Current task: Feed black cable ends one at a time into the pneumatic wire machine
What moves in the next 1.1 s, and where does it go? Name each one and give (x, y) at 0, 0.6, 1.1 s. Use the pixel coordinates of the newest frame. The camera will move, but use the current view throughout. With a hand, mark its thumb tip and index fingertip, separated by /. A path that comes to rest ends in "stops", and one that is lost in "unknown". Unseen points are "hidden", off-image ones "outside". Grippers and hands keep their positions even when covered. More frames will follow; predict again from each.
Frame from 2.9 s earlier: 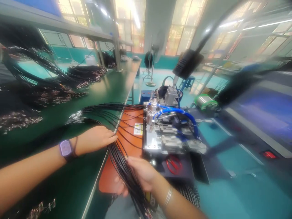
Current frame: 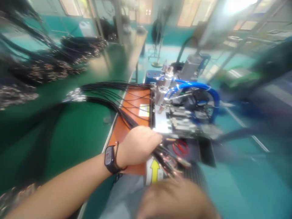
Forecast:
left hand: (158, 143)/(159, 141) (152, 147)/(154, 146) (153, 148)/(152, 149)
right hand: outside (167, 150)/(164, 148) (166, 146)/(161, 147)

